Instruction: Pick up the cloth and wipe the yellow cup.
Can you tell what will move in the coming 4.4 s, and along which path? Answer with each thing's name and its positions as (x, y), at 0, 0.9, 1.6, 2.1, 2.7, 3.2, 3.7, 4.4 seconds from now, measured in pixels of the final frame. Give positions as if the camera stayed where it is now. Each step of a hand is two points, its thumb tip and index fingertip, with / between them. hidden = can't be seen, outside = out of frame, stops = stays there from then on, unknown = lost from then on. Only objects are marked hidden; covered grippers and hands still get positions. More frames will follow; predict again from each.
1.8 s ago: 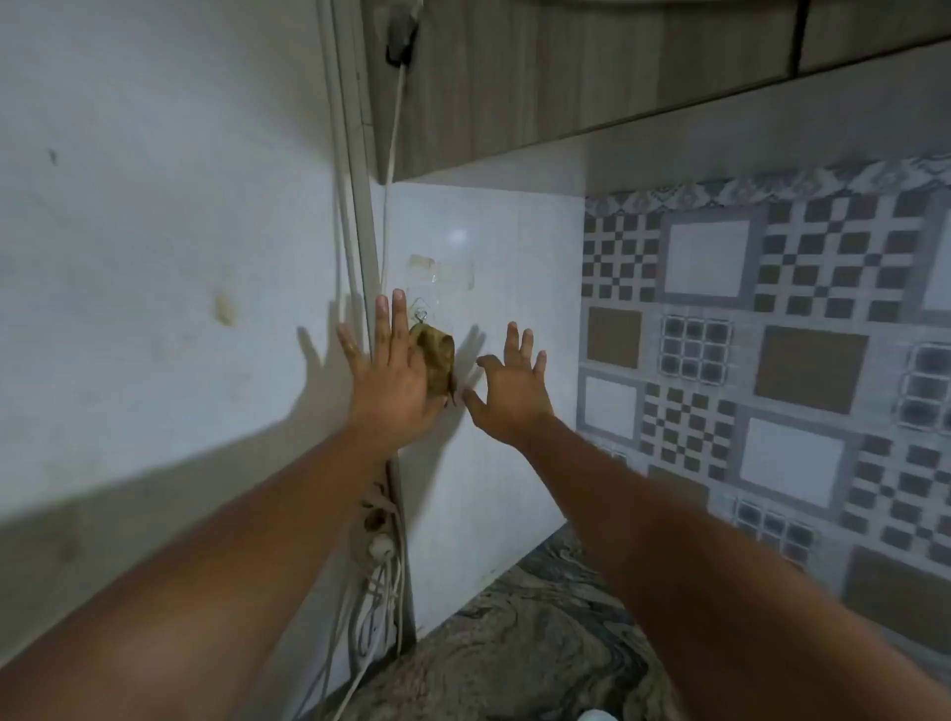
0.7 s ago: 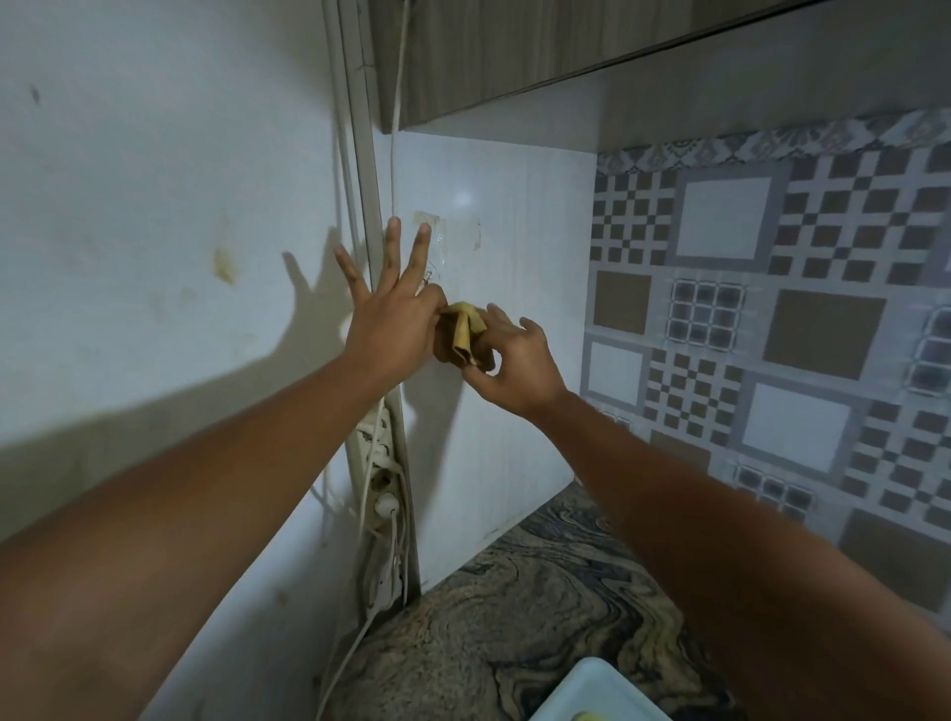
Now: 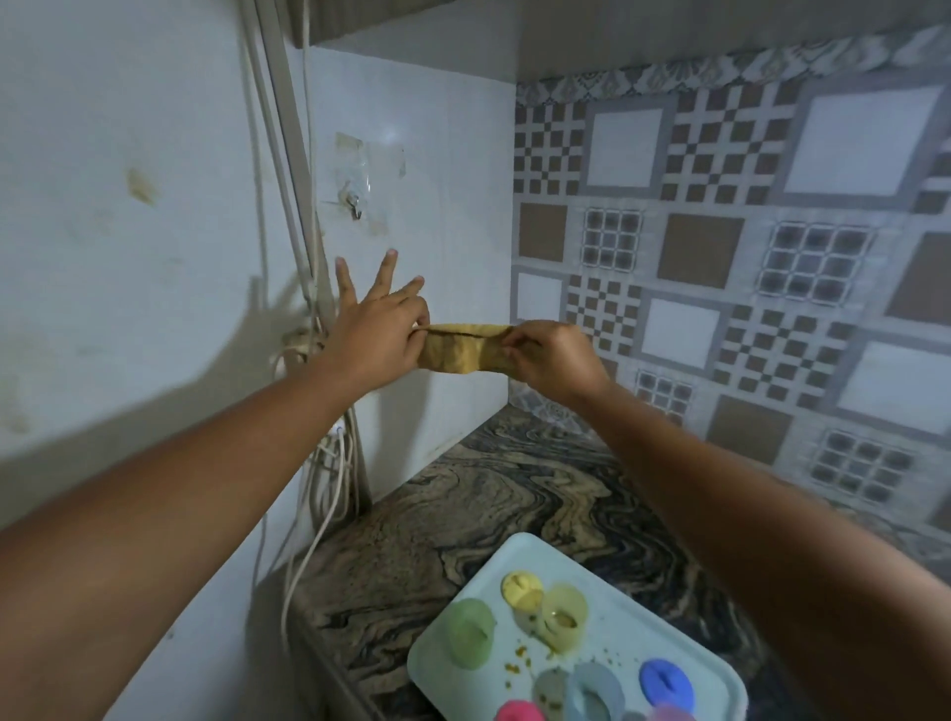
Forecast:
yellow-brown cloth: (467, 349) (520, 403) (535, 458) (583, 489) (620, 510) (635, 513) (613, 457) (583, 503)
translucent yellow cup: (562, 617) (562, 617) (562, 617) (562, 617) (565, 618) (569, 562) (581, 497) (551, 487)
left hand: (416, 329)/(414, 330) (503, 377)/(500, 389) (547, 412)/(547, 415) (574, 479)/(577, 465) (550, 637)/(565, 597) (568, 565)/(563, 565) (578, 558)/(562, 456) (556, 513)/(549, 454)
right hand: (511, 350)/(507, 340) (525, 353)/(533, 334) (591, 414)/(567, 433) (612, 461)/(585, 464) (646, 503)/(629, 499) (658, 499)/(637, 488) (614, 466)/(586, 465) (590, 521)/(574, 535)

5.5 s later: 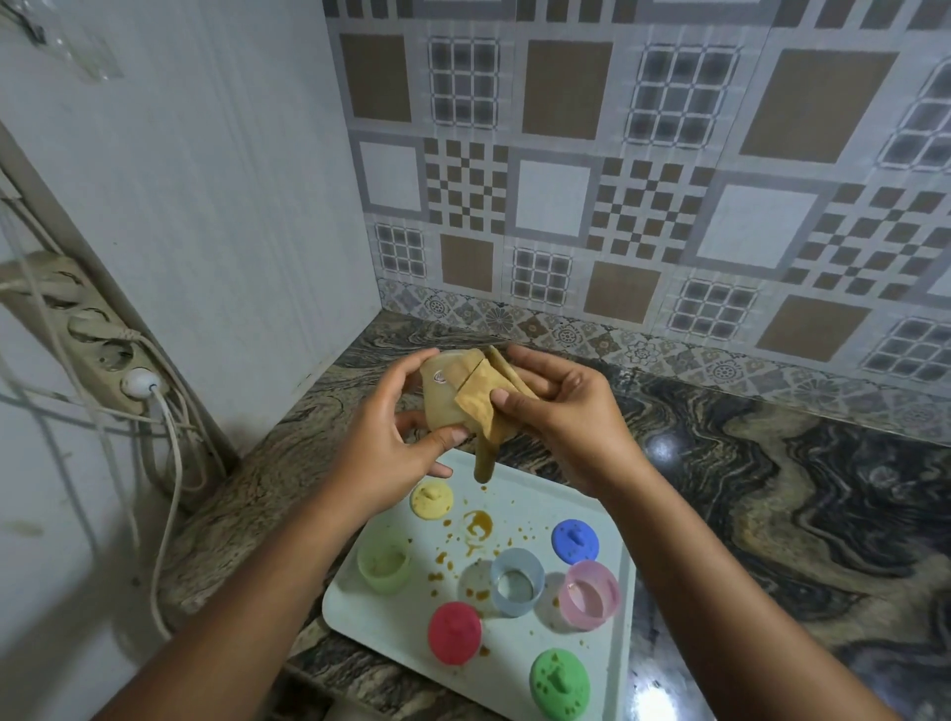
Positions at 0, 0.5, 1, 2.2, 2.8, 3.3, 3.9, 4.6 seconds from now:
yellow-brown cloth: (487, 401) (504, 390) (514, 382) (511, 410) (446, 374) (480, 449) (462, 344) (503, 420)
translucent yellow cup: (452, 391) (459, 386) (466, 386) (432, 368) (424, 385) (426, 371) (444, 378) (416, 362)
left hand: (466, 430)/(443, 347) (473, 424)/(448, 344) (473, 432)/(439, 332) (445, 410)/(411, 331) (444, 424)/(409, 344) (439, 415)/(406, 337) (452, 421)/(415, 340) (435, 408)/(398, 330)
right hand: (497, 398)/(505, 354) (507, 408)/(494, 354) (502, 389)/(505, 343) (536, 401)/(517, 369) (480, 408)/(451, 357) (513, 462)/(482, 430) (486, 377)/(466, 327) (526, 423)/(510, 378)

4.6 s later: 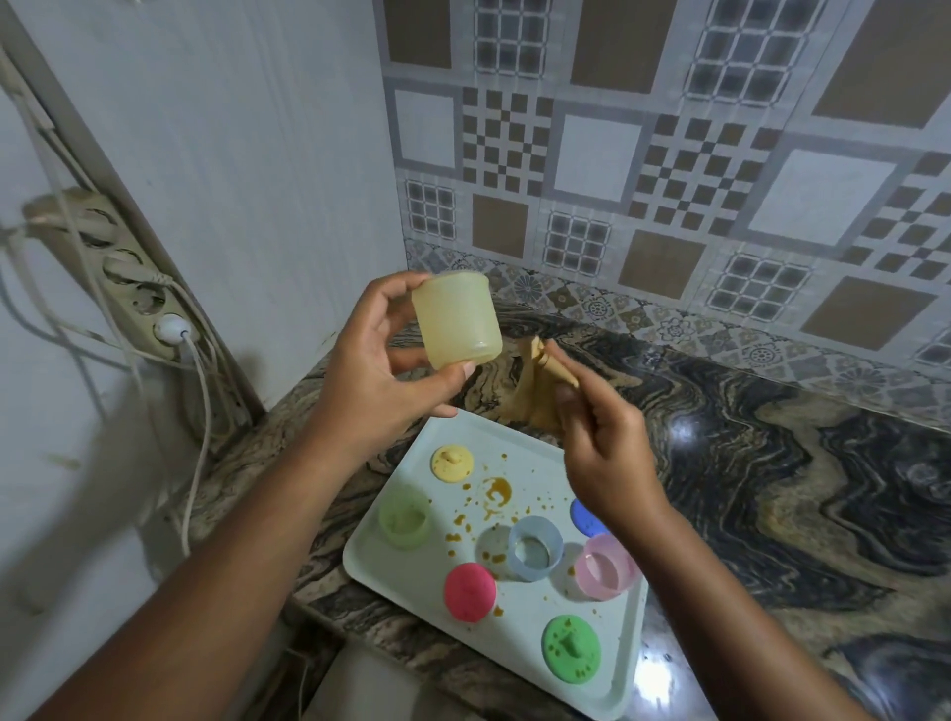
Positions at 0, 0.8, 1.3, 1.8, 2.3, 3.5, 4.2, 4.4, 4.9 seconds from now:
yellow-brown cloth: (536, 387) (475, 350) (535, 345) (510, 320) (529, 405) (562, 321) (534, 363) (547, 399) (571, 309)
translucent yellow cup: (456, 318) (444, 322) (457, 321) (489, 328) (485, 332) (500, 333) (499, 332) (500, 333) (513, 339)
left hand: (469, 369)/(436, 285) (455, 370)/(412, 277) (468, 369)/(435, 271) (501, 373)/(469, 294) (494, 377)/(458, 289) (508, 390)/(475, 296) (510, 394)/(468, 296) (502, 392)/(470, 293) (519, 395)/(480, 295)
right hand: (560, 391)/(547, 344) (507, 384)/(473, 336) (557, 352)/(546, 301) (541, 354)/(511, 313) (566, 413)/(535, 376) (590, 332)/(574, 278) (575, 390)/(542, 351) (585, 414)/(555, 379) (592, 324)/(582, 268)

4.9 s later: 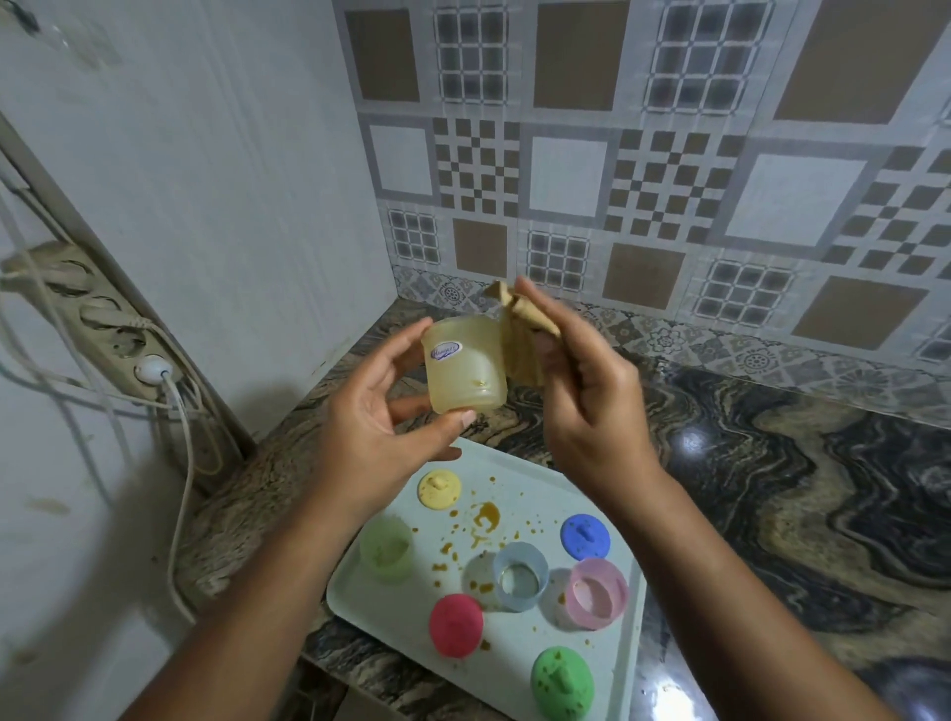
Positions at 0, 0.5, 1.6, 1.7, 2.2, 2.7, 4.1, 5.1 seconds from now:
yellow-brown cloth: (520, 330) (455, 375) (450, 356) (452, 372) (514, 345) (440, 345) (507, 339) (480, 324)
translucent yellow cup: (464, 364) (433, 362) (432, 364) (430, 358) (436, 354) (418, 336) (440, 347) (466, 369)
left hand: (471, 421)/(430, 321) (444, 417)/(405, 332) (446, 418)/(405, 325) (443, 413)/(401, 321) (452, 408)/(402, 303) (437, 387)/(382, 303) (461, 407)/(404, 307) (485, 421)/(425, 317)
right hand: (542, 345)/(528, 289) (482, 417)/(453, 377) (475, 393)/(458, 345) (481, 406)/(462, 362) (550, 355)/(534, 312) (470, 384)/(449, 339) (535, 377)/(523, 336) (510, 351)/(486, 311)

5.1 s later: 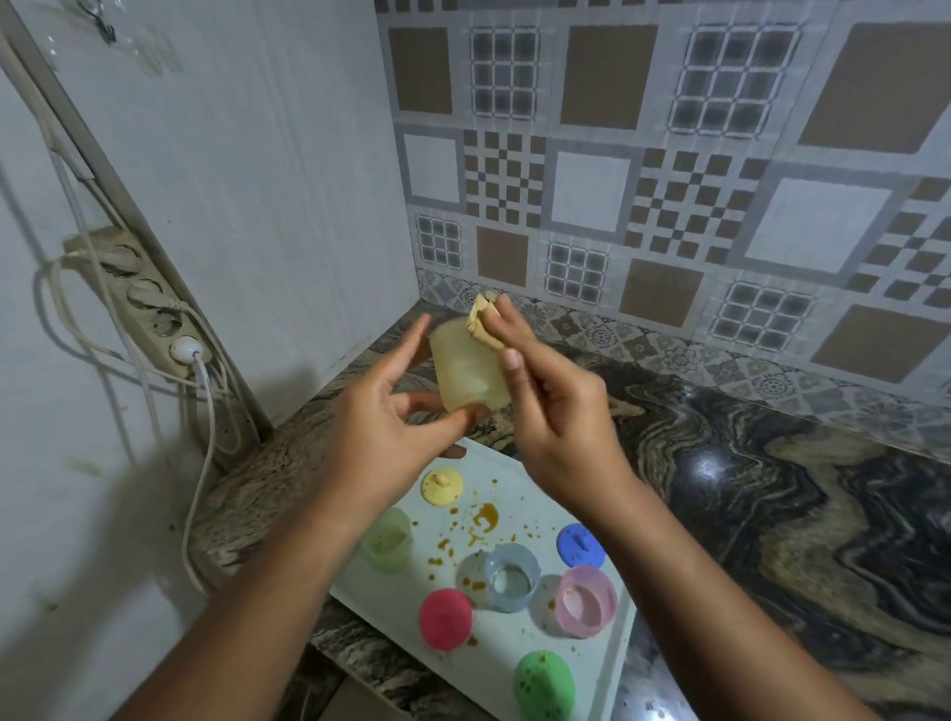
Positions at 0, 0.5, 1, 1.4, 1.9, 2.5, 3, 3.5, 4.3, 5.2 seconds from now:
yellow-brown cloth: (483, 324) (474, 414) (496, 295) (468, 330) (507, 389) (437, 307) (465, 394) (433, 291) (453, 405) (427, 343)
translucent yellow cup: (468, 366) (437, 346) (464, 353) (443, 345) (427, 345) (428, 351) (410, 330) (431, 347) (415, 338) (408, 342)
left hand: (482, 417)/(433, 315) (453, 393)/(399, 307) (470, 398)/(435, 315) (462, 391)/(410, 301) (441, 394)/(397, 314) (441, 395)/(395, 308) (420, 380)/(372, 295) (444, 386)/(403, 298) (423, 387)/(378, 304) (422, 393)/(389, 300)
right hand: (509, 351)/(490, 312) (505, 428)/(484, 396) (521, 320)/(508, 281) (494, 367)/(478, 329) (530, 394)/(516, 360) (462, 346)/(450, 307) (494, 415)/(480, 380) (464, 325)/(451, 283) (481, 429)/(467, 397) (454, 381)/(436, 343)

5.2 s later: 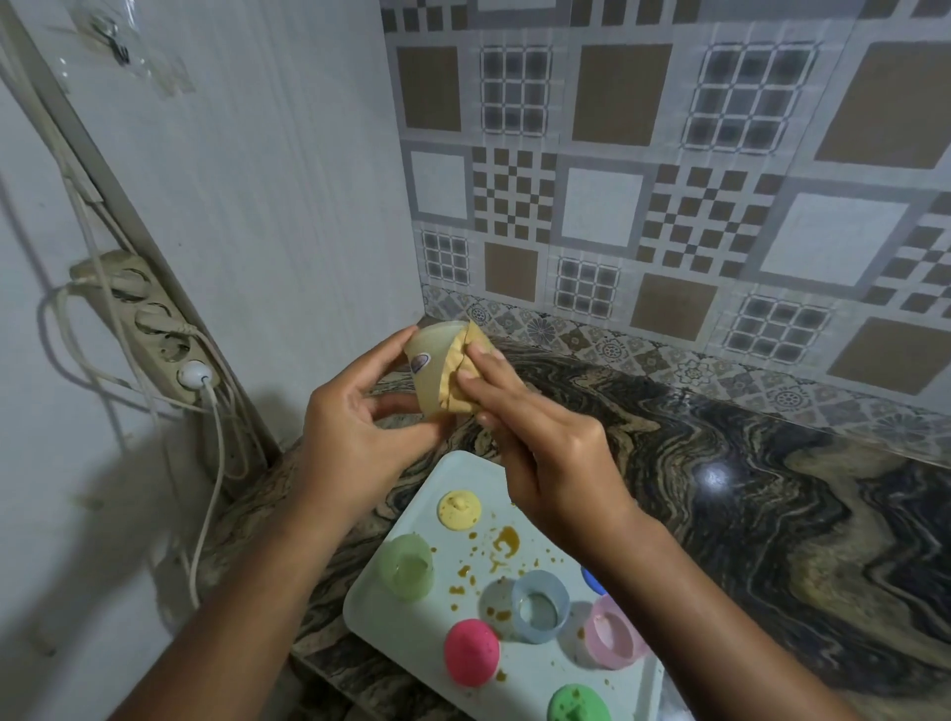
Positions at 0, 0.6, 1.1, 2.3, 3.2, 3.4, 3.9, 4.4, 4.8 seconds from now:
yellow-brown cloth: (462, 370) (532, 368) (474, 342) (475, 416) (471, 367) (476, 427) (463, 304) (510, 395) (512, 385)
translucent yellow cup: (440, 369) (458, 370) (452, 381) (441, 356) (445, 357) (433, 341) (453, 357) (433, 355) (478, 387)
left hand: (454, 421)/(420, 326) (470, 429)/(428, 317) (469, 438)/(424, 343) (451, 407)/(402, 316) (453, 409)/(412, 325) (446, 394)/(400, 311) (469, 404)/(417, 310) (449, 409)/(397, 326) (454, 392)/(452, 357)
right hand: (492, 410)/(471, 371) (569, 388)/(550, 350) (507, 379)/(492, 337) (509, 444)/(484, 411) (498, 412)/(477, 373) (509, 452)/(488, 420) (492, 347)/(476, 304) (536, 419)/(516, 387) (531, 403)/(514, 368)

